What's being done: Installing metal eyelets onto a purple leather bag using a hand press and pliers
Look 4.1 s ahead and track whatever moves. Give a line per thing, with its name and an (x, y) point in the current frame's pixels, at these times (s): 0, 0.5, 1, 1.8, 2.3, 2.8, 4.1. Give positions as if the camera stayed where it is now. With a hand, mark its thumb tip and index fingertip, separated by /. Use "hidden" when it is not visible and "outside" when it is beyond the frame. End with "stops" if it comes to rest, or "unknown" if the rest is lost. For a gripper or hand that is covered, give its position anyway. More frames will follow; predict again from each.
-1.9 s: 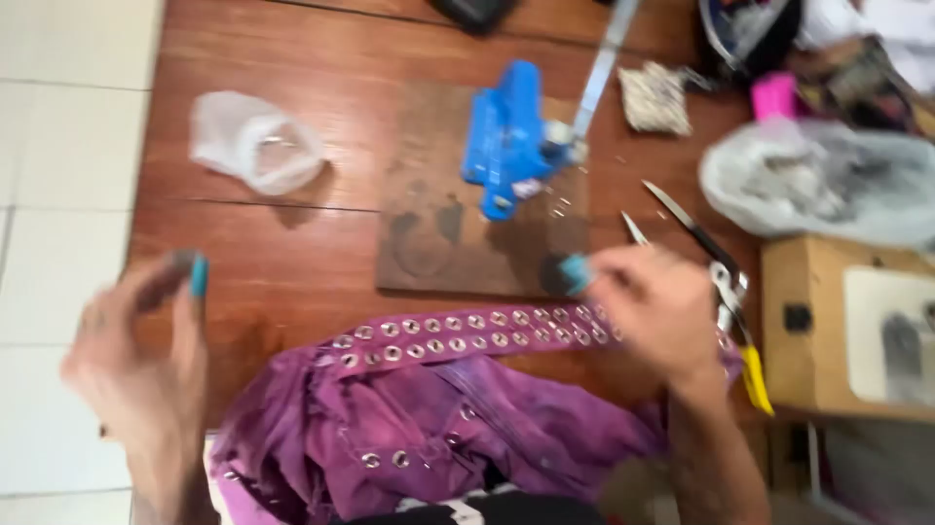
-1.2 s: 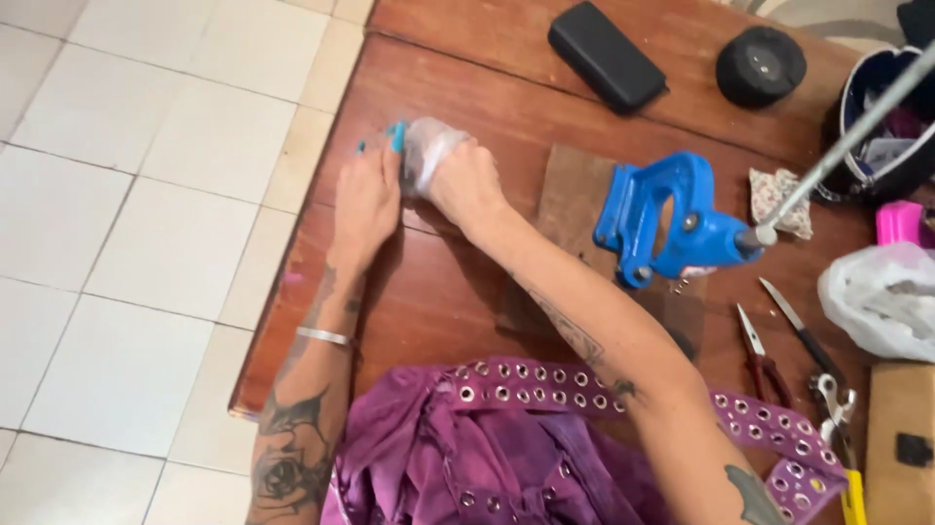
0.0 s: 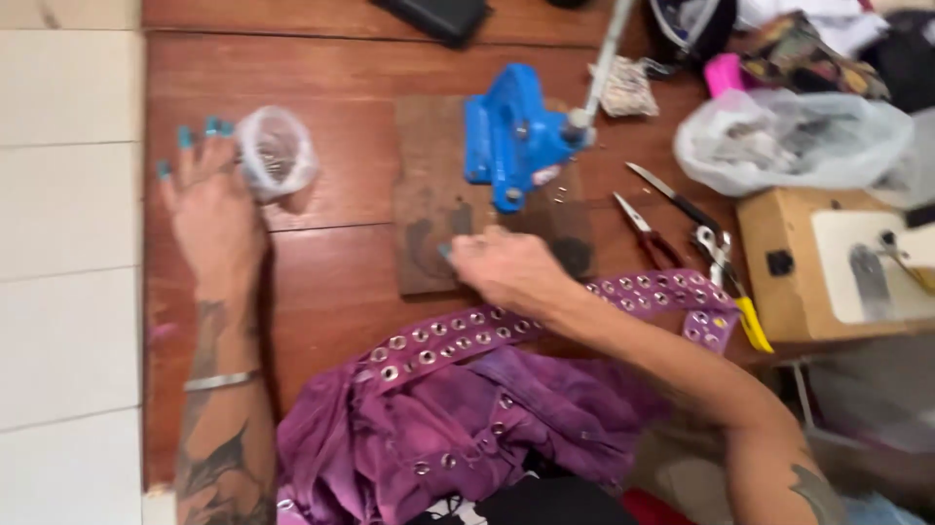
red-handled needle-nose pliers: (647, 235) (647, 235) (647, 235) (647, 235) (731, 194) (752, 296) (573, 313)
left hand: (236, 170)/(231, 129) (139, 248)/(162, 271) unknown
right hand: (458, 253)/(465, 241) (538, 215)/(565, 198) (550, 207)/(585, 198) (663, 247)/(691, 232) (724, 204)/(723, 204) (753, 312)/(728, 306) (594, 335)/(612, 329)

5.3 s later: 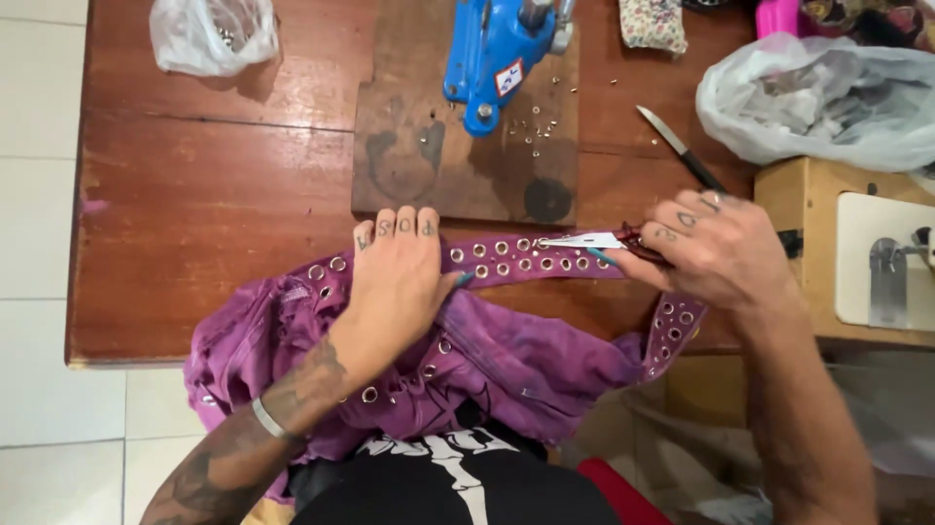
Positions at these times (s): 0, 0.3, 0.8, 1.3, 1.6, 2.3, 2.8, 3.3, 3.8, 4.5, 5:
purple bag with eyelet strap: (431, 350) (423, 347) (423, 347) (424, 356) (421, 359) (416, 366) (413, 373) (411, 388) (417, 386) (449, 388) (445, 374)
red-handled needle-nose pliers: (617, 239) (551, 188) (509, 209) (521, 215) (524, 218) (521, 235) (530, 232) (535, 245) (547, 253) (564, 282) (651, 229)
left hand: (462, 274)/(425, 223) (463, 282)/(445, 254) (456, 297)/(450, 254) (457, 251)/(451, 268) (463, 253)/(451, 273) (460, 313)/(458, 281) (464, 293)/(454, 275) (470, 332)/(486, 264) (468, 294)/(467, 292) (493, 348)/(490, 338) (468, 333)/(461, 335)
right hand: (603, 246)/(658, 244) (543, 202)/(595, 179) (501, 226)/(546, 191) (515, 233)/(566, 199) (521, 233)/(578, 198) (522, 241)/(580, 223) (523, 247)/(580, 228) (533, 256)/(580, 258) (543, 268)/(584, 277) (557, 292)/(616, 279) (646, 255)/(665, 245)

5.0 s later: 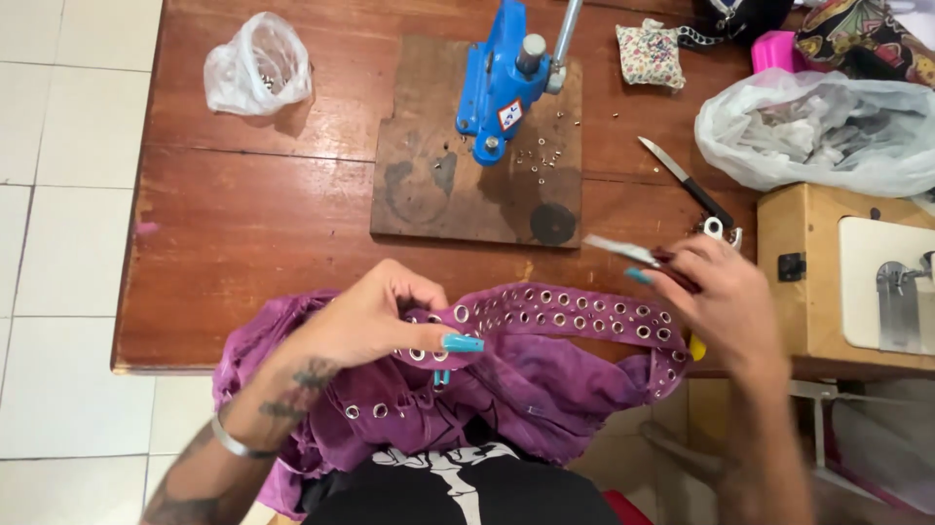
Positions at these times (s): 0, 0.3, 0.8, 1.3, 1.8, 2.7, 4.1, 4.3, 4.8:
purple bag with eyelet strap: (446, 386) (437, 387) (433, 390) (445, 376) (431, 361) (423, 368) (424, 369) (422, 370) (410, 366)
red-handled needle-nose pliers: (650, 258) (644, 263) (631, 263) stops
left hand: (467, 349)/(461, 351) (479, 332)/(467, 331) (482, 346)/(479, 342) (457, 283)/(447, 290) (466, 271)/(449, 281) (466, 273)/(453, 280) (478, 285)/(471, 283) stops
right hand: (644, 283)/(663, 274) (633, 273)/(658, 285) (475, 303)/(486, 326) (485, 259)/(484, 264) (526, 186)/(539, 179) (504, 238)/(506, 215) (534, 236)/(525, 229) (529, 211)/(521, 201) (511, 190)/(513, 184)

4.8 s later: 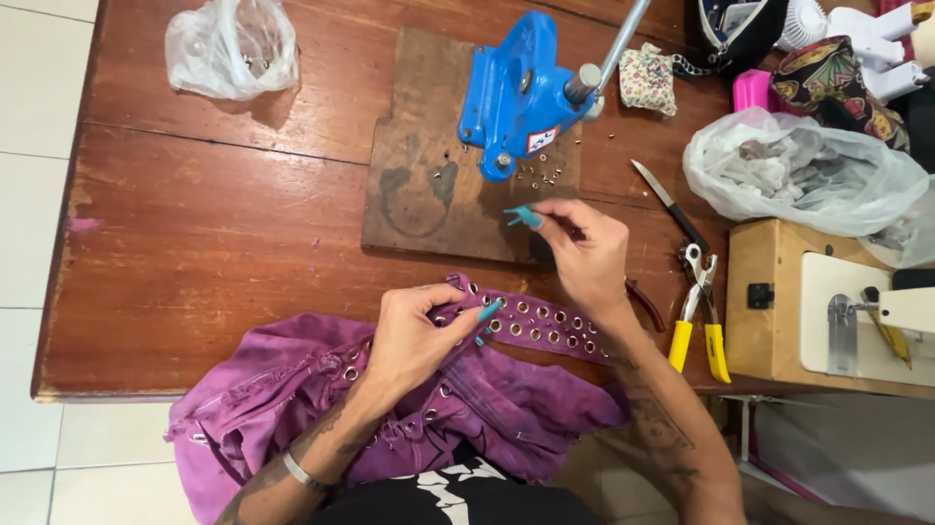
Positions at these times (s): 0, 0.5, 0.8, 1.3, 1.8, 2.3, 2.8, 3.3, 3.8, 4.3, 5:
purple bag with eyelet strap: (416, 401) (418, 409) (420, 407) (419, 409) (352, 406) (344, 409) (343, 409) (395, 431) (439, 414) (442, 390) (436, 385)
left hand: (486, 316)/(477, 314) (484, 313)/(475, 311) (482, 311)/(473, 310) (479, 318)/(474, 315) (475, 338)/(479, 340) (478, 349)/(475, 358) (485, 353)/(481, 359) (497, 371)/(499, 363) (462, 239)/(462, 245) (480, 145)/(468, 150) (491, 155)/(478, 161)
right hand: (527, 215)/(530, 209) (501, 285)/(505, 277) (485, 285)/(493, 284) (495, 318)/(501, 303) (502, 331)/(506, 321) (509, 348)/(508, 336) (507, 345)/(506, 335) (541, 307)/(514, 318) (537, 230)/(545, 252) (540, 150)/(554, 171) (545, 158)/(552, 177)

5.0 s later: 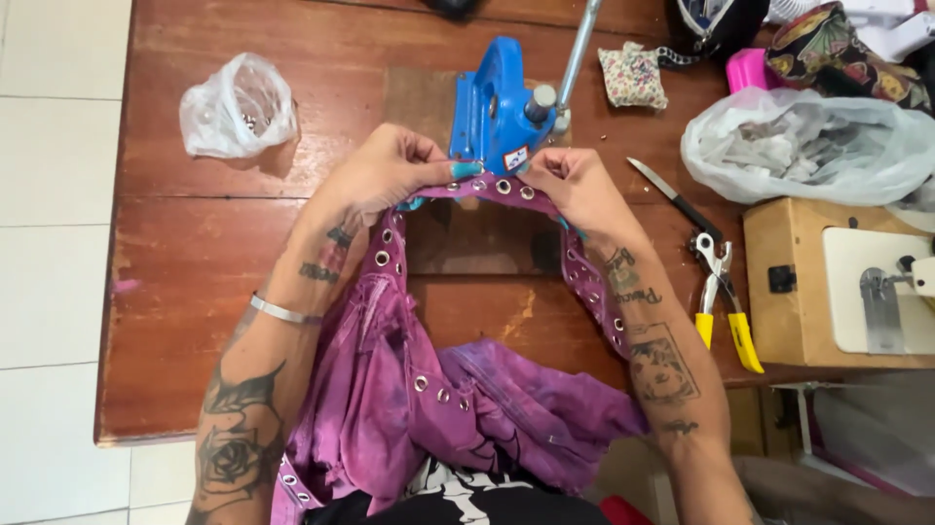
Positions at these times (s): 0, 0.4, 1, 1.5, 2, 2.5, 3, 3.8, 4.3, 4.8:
purple bag with eyelet strap: (438, 397) (438, 397) (438, 399) (438, 395) (435, 408) (434, 403) (435, 404) (431, 407) (419, 414) (428, 412)
blue hand press with lever: (501, 114) (501, 114) (501, 114) (501, 114) (501, 114) (501, 114) (501, 114) (480, 137) (443, 178) (473, 141)
left hand: (465, 172)/(454, 179) (462, 172)/(450, 178) (458, 169)/(449, 175) (459, 177)/(450, 177) (497, 204)/(497, 155) (466, 201)/(472, 187) (489, 190)/(480, 156) (489, 195)/(491, 174) (487, 202)/(489, 178) (488, 204)/(490, 175)

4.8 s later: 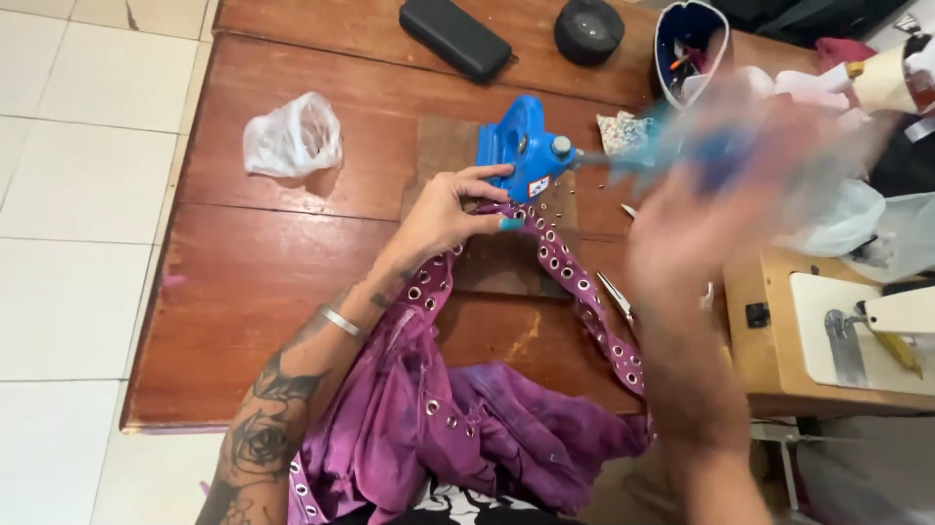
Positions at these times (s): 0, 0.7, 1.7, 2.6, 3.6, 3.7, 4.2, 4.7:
purple bag with eyelet strap: (446, 408) (453, 403) (502, 413) (493, 416) (456, 416) (456, 415) (459, 417) (472, 420)
small cylindrical metal press die: hidden hidden (546, 339) (663, 290) (555, 207) (539, 207) (507, 204) (523, 205)
left hand: (508, 223)/(510, 199) (482, 192)/(478, 201) (520, 357)/(509, 354) (512, 387)/(508, 378) (465, 386)/(468, 379) (466, 388)/(468, 380) (465, 391)/(469, 381) (497, 363)/(495, 362)
right hand: (749, 154)/(760, 127) (546, 195)/(536, 201) (580, 404)/(572, 372) (642, 303)/(656, 284) (542, 217)/(556, 205) (526, 212)/(546, 204) (502, 214)/(511, 206) (571, 392)/(567, 379)

